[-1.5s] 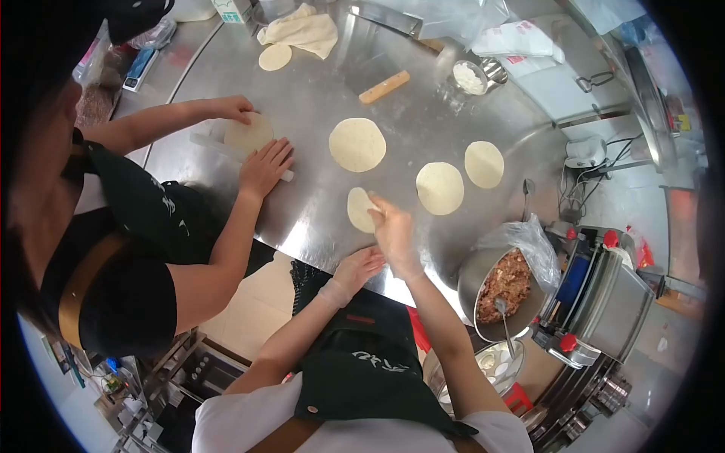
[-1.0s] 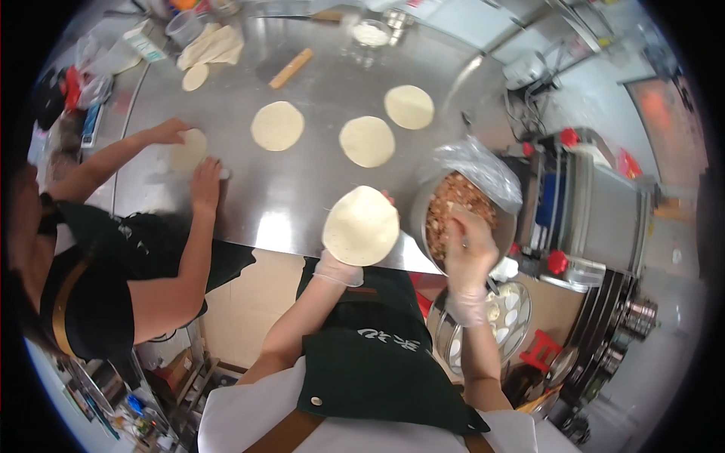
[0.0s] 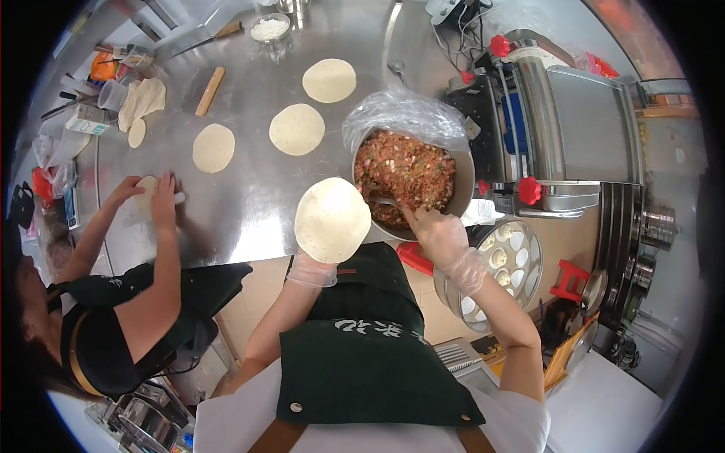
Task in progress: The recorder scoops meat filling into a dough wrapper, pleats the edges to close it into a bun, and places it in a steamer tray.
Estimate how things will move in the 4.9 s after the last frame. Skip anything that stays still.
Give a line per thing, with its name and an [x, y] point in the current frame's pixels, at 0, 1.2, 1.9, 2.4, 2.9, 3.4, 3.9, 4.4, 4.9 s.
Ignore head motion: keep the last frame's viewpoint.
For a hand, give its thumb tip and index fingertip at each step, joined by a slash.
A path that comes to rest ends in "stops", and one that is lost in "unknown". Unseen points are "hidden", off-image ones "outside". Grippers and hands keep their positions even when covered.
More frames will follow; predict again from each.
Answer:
round dough wrapper (bun): [332, 220] [332, 222] [366, 191] [380, 187] [380, 189] [388, 197] [381, 194] [331, 201] [321, 200]
metal spoon: [395, 204] [413, 214] [418, 195] [417, 201] [421, 194] [431, 194] [423, 205] [422, 199] [407, 217]
left hand: [305, 202]/[336, 185] [309, 202]/[339, 187] [366, 182]/[380, 158] [368, 162]/[393, 154] [368, 155]/[398, 154] [384, 166]/[410, 156] [384, 169]/[395, 161] [310, 174]/[332, 164] [303, 172]/[328, 162]
right hand: [423, 229]/[409, 207] [429, 225]/[415, 216] [442, 243]/[432, 213] [429, 249]/[426, 217] [425, 249]/[428, 218] [436, 248]/[432, 219] [434, 258]/[435, 230] [443, 226]/[434, 204] [428, 238]/[416, 221]

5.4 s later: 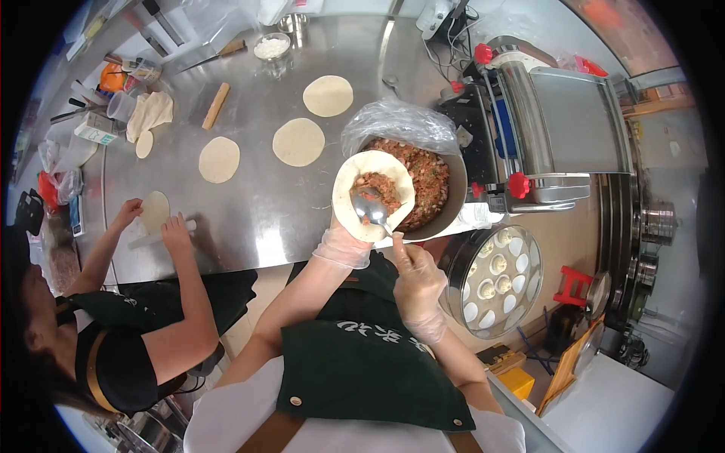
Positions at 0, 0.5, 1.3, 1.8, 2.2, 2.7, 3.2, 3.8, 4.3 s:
round dough wrapper (bun): [373, 195] [369, 198] [368, 196] [372, 194] [373, 195] [368, 198] [369, 196] [318, 191] [308, 195]
metal spoon: [382, 222] [398, 219] [394, 221] [380, 211] [403, 209] [393, 208] [404, 201] [410, 208] [389, 209]
left hand: [353, 173]/[381, 164] [360, 173]/[382, 165] [358, 167]/[380, 164] [400, 208]/[391, 170] [373, 173]/[386, 163] [356, 167]/[382, 165] [356, 169]/[380, 166] [299, 165]/[323, 153] [290, 170]/[319, 158]
right hand: [409, 264]/[398, 235] [428, 265]/[414, 233] [423, 257]/[416, 227] [410, 253]/[399, 225] [417, 253]/[417, 221] [431, 253]/[418, 222] [424, 249]/[420, 218] [423, 235]/[415, 212] [409, 230]/[395, 214]

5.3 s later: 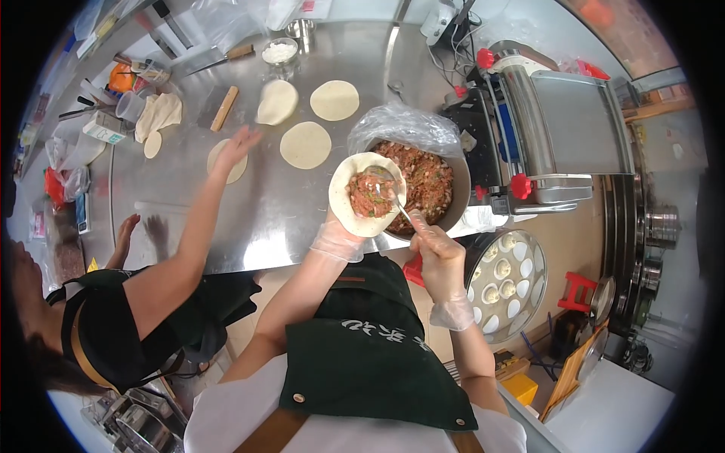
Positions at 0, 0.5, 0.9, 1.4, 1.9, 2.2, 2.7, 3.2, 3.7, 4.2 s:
round dough wrapper (bun): [367, 194] [359, 200] [356, 210] [360, 223] [362, 228] [369, 228] [369, 227] [369, 227] [372, 229] [379, 235]
metal spoon: [398, 202] [423, 208] [434, 225] stops
left hand: [357, 166]/[379, 163] [345, 168]/[371, 175] [335, 183]/[377, 171] [340, 205]/[369, 182] [348, 213]/[377, 182] [339, 215]/[383, 199] [381, 239]/[378, 203] [384, 237]/[382, 205] [385, 241]/[385, 211] [397, 246]/[398, 217]
right hand: [421, 245]/[415, 216] [436, 227]/[435, 216] [383, 248]/[395, 235] [395, 248]/[404, 240] [406, 250]/[405, 230] [407, 247]/[407, 233] [409, 248]/[406, 227] [410, 249]/[408, 223] [406, 251]/[409, 229] [403, 254]/[406, 236]

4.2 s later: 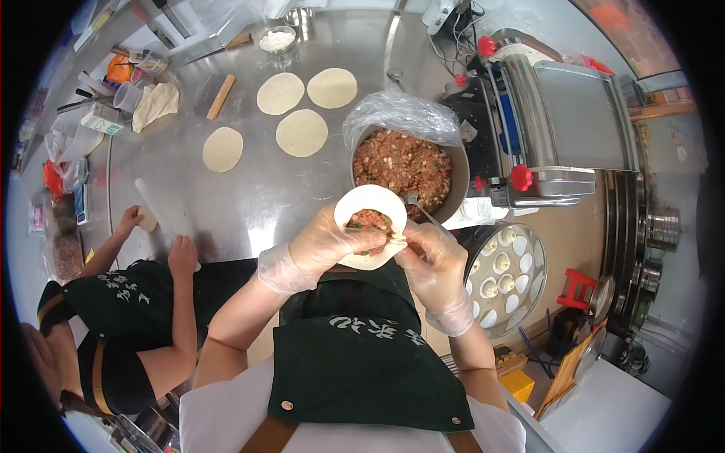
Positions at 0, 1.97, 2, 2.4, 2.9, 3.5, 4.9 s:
left hand: [388, 236]/[391, 206] [372, 209]/[379, 181] [372, 210]/[377, 181] [376, 233]/[384, 191] [380, 234]/[397, 198] [383, 222]/[385, 188] [383, 217]/[393, 182]
right hand: [396, 246]/[399, 227] [390, 236]/[394, 225] [389, 237]/[394, 225] [386, 240]/[396, 224] [387, 245]/[394, 225] [382, 240]/[392, 220] [390, 231]/[399, 213]

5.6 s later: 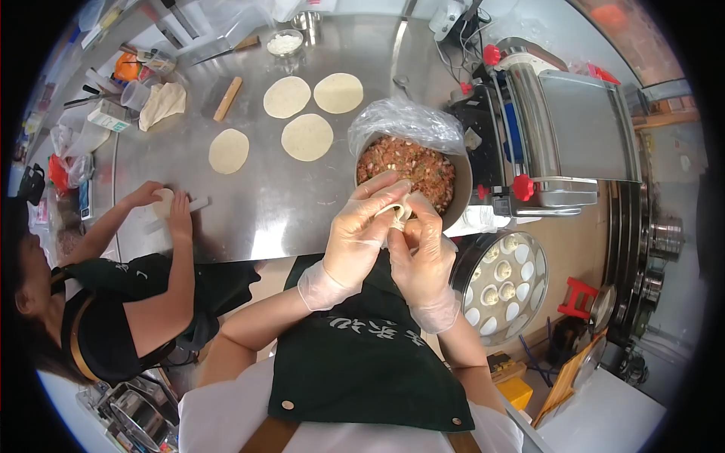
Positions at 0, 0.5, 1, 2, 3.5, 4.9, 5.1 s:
round dough wrapper (bun): [391, 215] [393, 205] [391, 216] [443, 234] [317, 257] [311, 225] [312, 226]
left hand: [389, 214]/[403, 188] [391, 210]/[398, 166] [363, 171]/[405, 187] [401, 197]/[460, 204] [279, 240]/[318, 223] [289, 238]/[301, 211] [291, 242]/[300, 214]
right hand: [395, 226]/[401, 214] [394, 228]/[403, 213] [403, 238]/[412, 218] [449, 256]/[463, 234] [312, 276]/[322, 234] [329, 240]/[330, 212] [331, 239]/[332, 209]

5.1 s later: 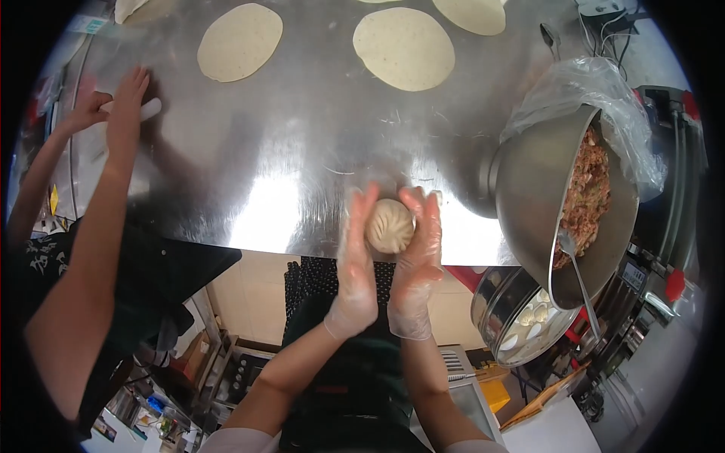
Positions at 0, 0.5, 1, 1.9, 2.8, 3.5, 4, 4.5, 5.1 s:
round dough wrapper (bun): [390, 225] [391, 229] [390, 233] [396, 233] [395, 229] [435, 268] [536, 356] [514, 330] [521, 323]
left hand: [349, 266]/[360, 185] [356, 272]/[363, 190] [356, 260]/[363, 186] [360, 265]/[369, 191] [360, 269]/[370, 196] [380, 281]/[389, 216] [528, 361]/[519, 323] [518, 316]/[504, 306] [523, 319]/[519, 311]
right hand: [437, 275]/[425, 193] [440, 270]/[423, 193] [430, 273]/[417, 196] [423, 268]/[416, 195] [438, 276]/[423, 197] [435, 302]/[426, 234] [522, 375]/[518, 335] [512, 334]/[502, 316] [502, 327]/[504, 318]

